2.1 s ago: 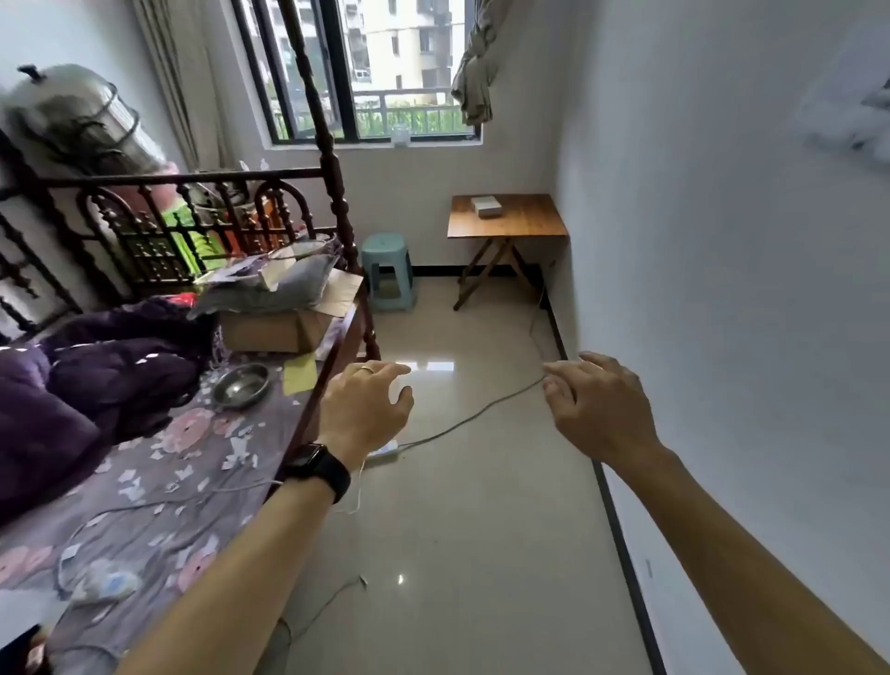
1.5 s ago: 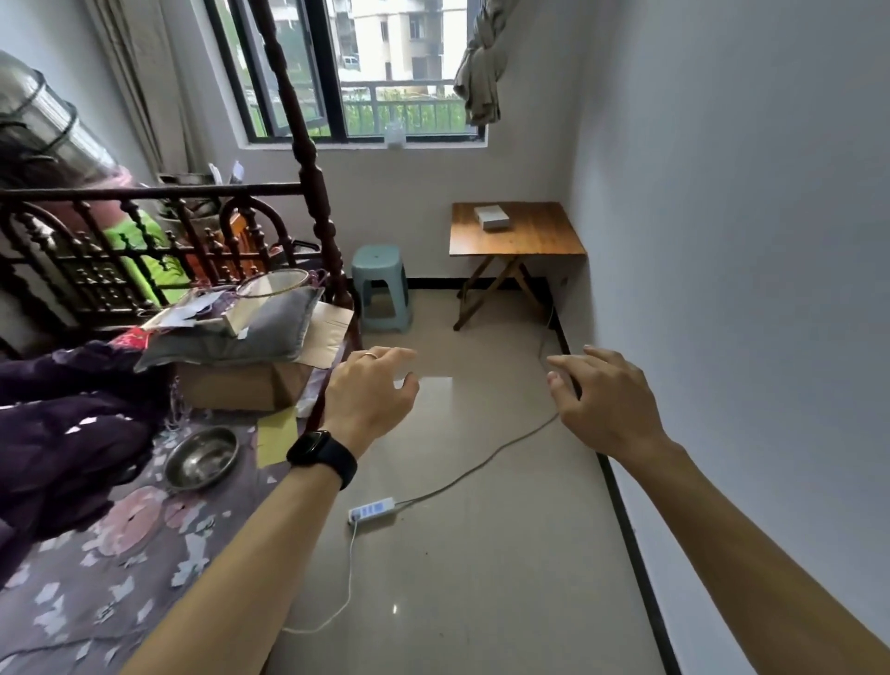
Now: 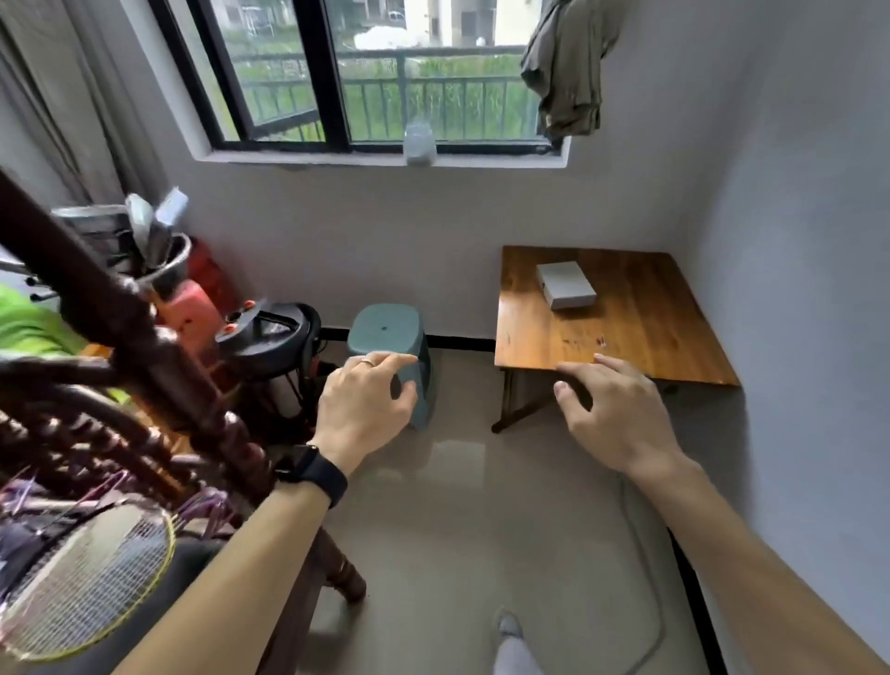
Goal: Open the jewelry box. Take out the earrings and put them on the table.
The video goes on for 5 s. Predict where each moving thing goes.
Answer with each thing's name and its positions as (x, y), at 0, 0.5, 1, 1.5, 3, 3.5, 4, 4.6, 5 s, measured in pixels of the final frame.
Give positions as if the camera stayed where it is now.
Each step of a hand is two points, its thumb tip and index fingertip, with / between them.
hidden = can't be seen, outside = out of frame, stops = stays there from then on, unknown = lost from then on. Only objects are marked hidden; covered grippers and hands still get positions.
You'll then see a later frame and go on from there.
gray jewelry box: (566, 284) (566, 284) (566, 284) (566, 284) (546, 283) (524, 279) (525, 275) (555, 282) (558, 282)
left hand: (410, 384)/(411, 356) (397, 272)/(395, 259) (426, 213)/(431, 207) (501, 215)/(509, 216) (525, 282)/(543, 275) (507, 279)/(526, 269) (531, 243)/(544, 246) (573, 246)/(583, 250) (575, 251)/(583, 261)
right hand: (563, 384)/(559, 365) (499, 254)/(496, 248) (495, 214)/(498, 216) (539, 230)/(542, 235) (526, 287)/(544, 287) (506, 285)/(525, 290) (516, 290)/(531, 300) (543, 304)/(555, 307) (543, 303)/(555, 306)

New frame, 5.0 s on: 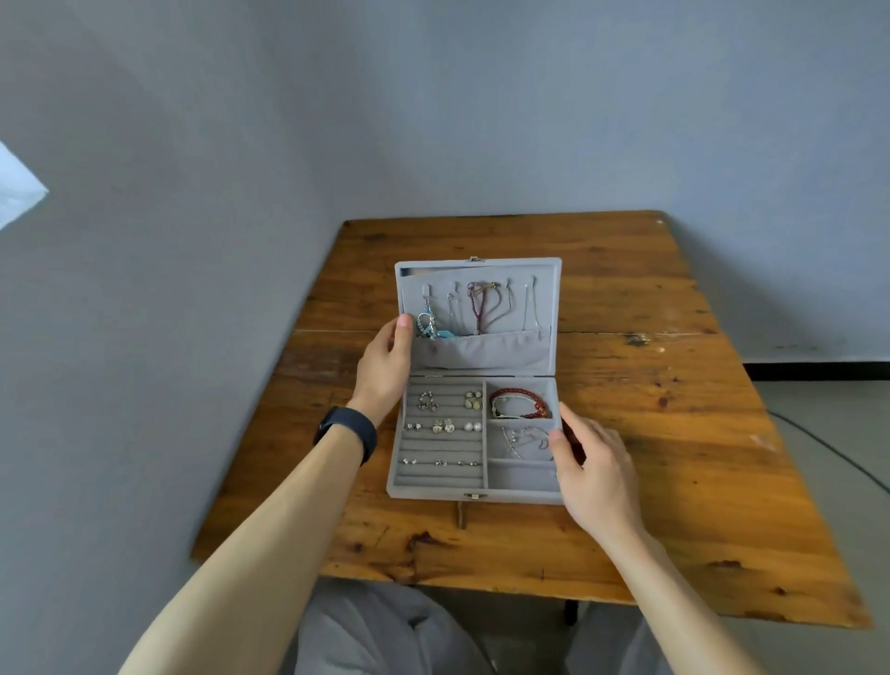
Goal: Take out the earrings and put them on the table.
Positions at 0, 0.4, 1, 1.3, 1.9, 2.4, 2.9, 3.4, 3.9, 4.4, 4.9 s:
turquoise feather earring: (432, 326) (432, 326) (424, 314) (421, 320) (442, 307) (526, 411) (544, 442) (438, 470) (300, 601) (335, 520) (348, 491)
turquoise feather earring: (426, 324) (426, 324) (426, 324) (426, 324) (426, 324) (429, 318) (433, 311) (355, 442) (264, 603) (295, 525) (308, 493)
left hand: (406, 311)/(411, 314) (404, 336)/(390, 316) (407, 315)/(381, 281) (406, 318)/(383, 273) (417, 306)/(406, 297) (416, 293)/(412, 297) (417, 261)/(411, 261) (337, 394)/(322, 377) (257, 542)/(262, 521) (303, 464)/(299, 433) (315, 437)/(308, 405)
right hand: (556, 434)/(561, 405) (542, 419)/(560, 387) (418, 311)/(428, 310) (419, 298)/(425, 308) (459, 275)/(456, 279) (552, 373)/(547, 373) (557, 383)/(550, 380) (440, 417)/(431, 411) (299, 541)/(294, 546) (310, 470)/(314, 467) (326, 434)/(335, 435)

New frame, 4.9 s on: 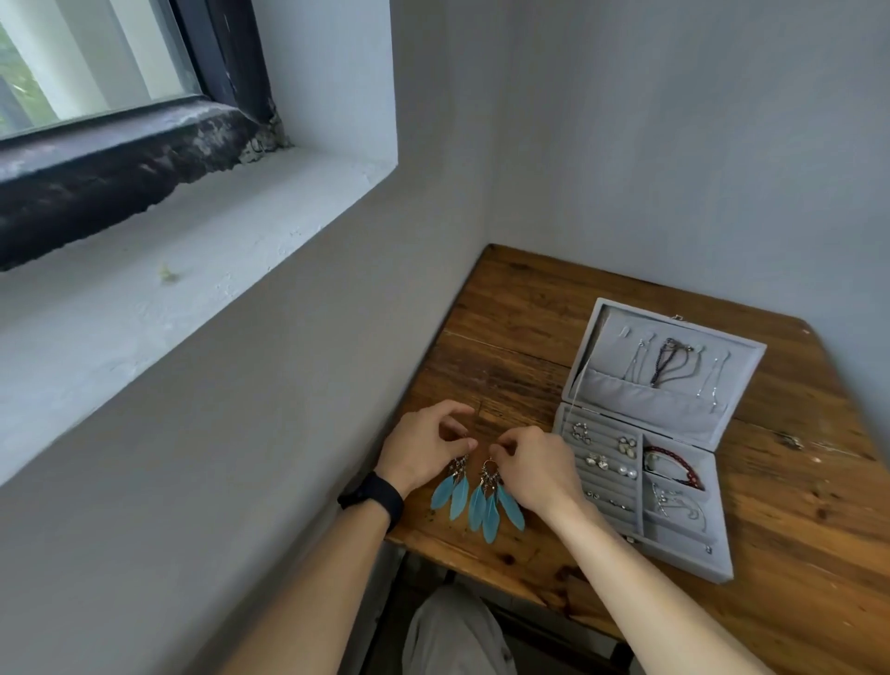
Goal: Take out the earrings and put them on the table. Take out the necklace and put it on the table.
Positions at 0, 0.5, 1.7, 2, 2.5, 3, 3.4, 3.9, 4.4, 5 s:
left hand: (478, 439)/(472, 407) (465, 449)/(462, 426) (586, 444)/(594, 400) (630, 407)/(634, 361) (613, 346)/(604, 284) (608, 342)/(602, 290) (610, 337)/(611, 287) (607, 338)/(608, 276) (603, 341)/(601, 280) (601, 342)/(606, 283)
right hand: (493, 439)/(491, 442) (492, 500)/(480, 471) (698, 501)/(685, 462) (745, 451)/(736, 421) (654, 363)/(654, 352) (647, 345)/(646, 350) (667, 346)/(670, 355) (672, 332)/(678, 340) (668, 354)/(672, 356) (666, 336)/(652, 341)

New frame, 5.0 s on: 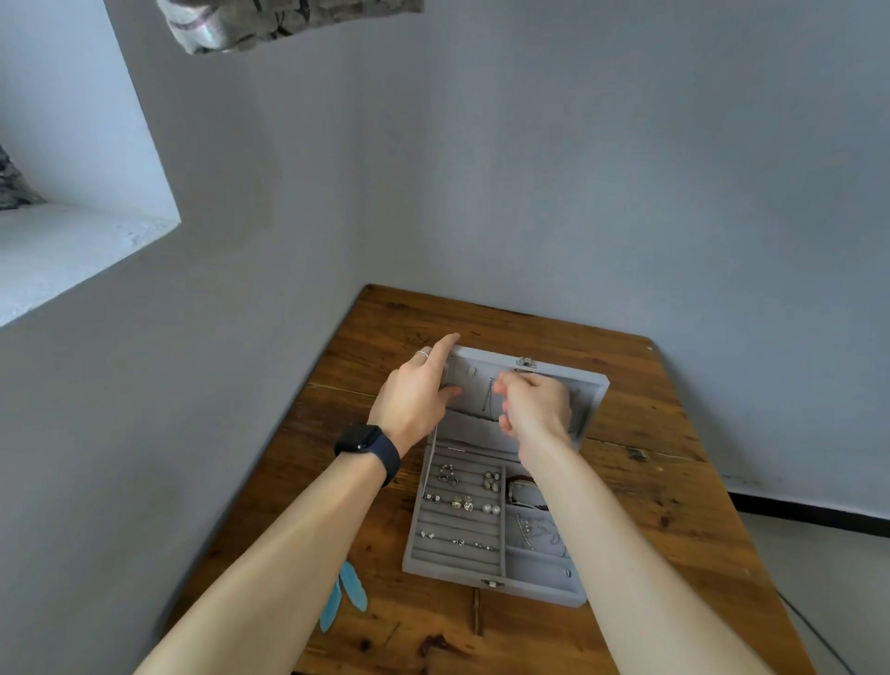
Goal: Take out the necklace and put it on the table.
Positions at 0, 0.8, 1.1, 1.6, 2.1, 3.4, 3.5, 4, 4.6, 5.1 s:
thin chain necklace with small pendant: (491, 395) (507, 387) (519, 379) (572, 457) (612, 545) (738, 593) (737, 599) (738, 587) (749, 605) (756, 610)
left hand: (454, 385)/(452, 326) (460, 383)/(449, 327) (525, 368)/(541, 334) (592, 424)/(584, 442) (636, 476)/(629, 494) (736, 508)/(723, 513) (736, 515)/(721, 517) (741, 520)/(728, 517) (749, 531)/(736, 527) (751, 534)/(741, 531)
right hand: (509, 375)/(495, 381) (529, 345)/(520, 350) (555, 350)/(540, 357) (601, 493)/(592, 508) (656, 614)/(636, 632) outside/(811, 672) outside (802, 670)/(799, 656) outside outside

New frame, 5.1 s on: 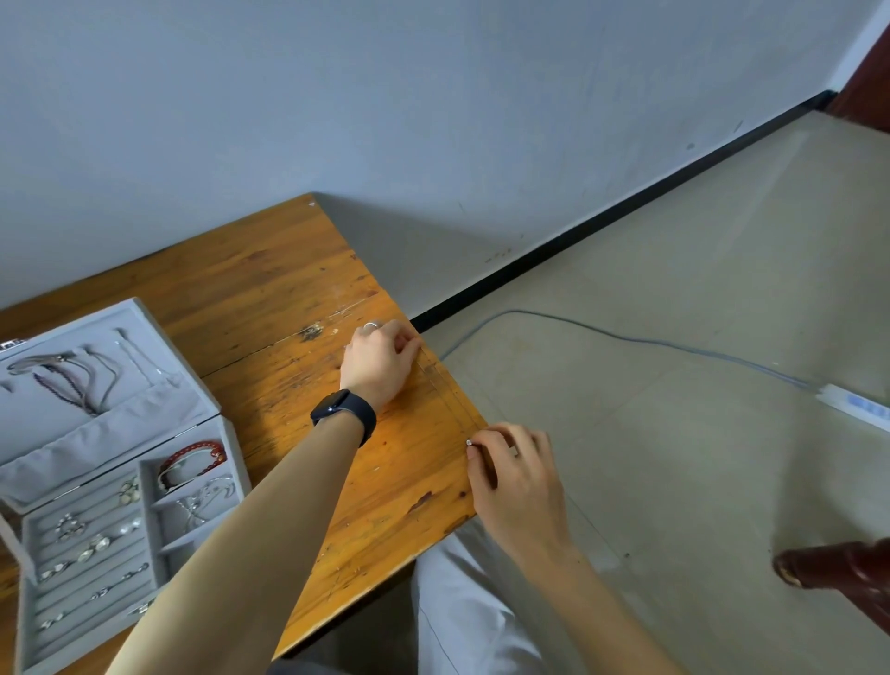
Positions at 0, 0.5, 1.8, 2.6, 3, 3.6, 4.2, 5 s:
brown cord necklace: (58, 384) (58, 384) (59, 389) outside outside outside (252, 543) (415, 467)
left hand: (415, 338)/(412, 340) (373, 396)/(372, 373) outside outside outside outside (53, 529)/(36, 558) (332, 399)/(335, 411)
right hand: (477, 452)/(477, 447) (439, 450)/(435, 437) (53, 392)/(62, 388) outside outside (61, 494)/(107, 507) (362, 590)/(375, 593) (508, 522)/(506, 524)

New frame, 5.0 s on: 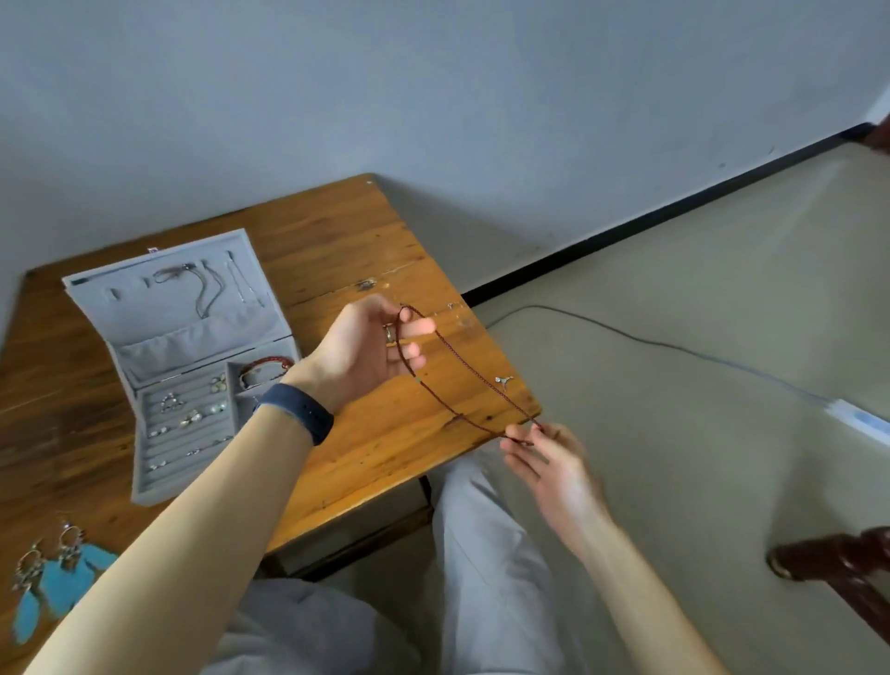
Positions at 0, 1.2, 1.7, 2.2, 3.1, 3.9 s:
brown cord necklace: (456, 381) (455, 343) (457, 347) (464, 352) (437, 322) (437, 322)
left hand: (400, 314)/(404, 320) (424, 279)/(416, 284) (426, 283)/(420, 286) (423, 285)/(422, 282) (388, 335)/(386, 300) (121, 325)/(74, 263)
right hand: (528, 435)/(527, 433) (491, 396)/(494, 403) (497, 397)/(499, 405) (516, 414)/(516, 410) (459, 395)/(456, 378) (222, 301)/(221, 275)

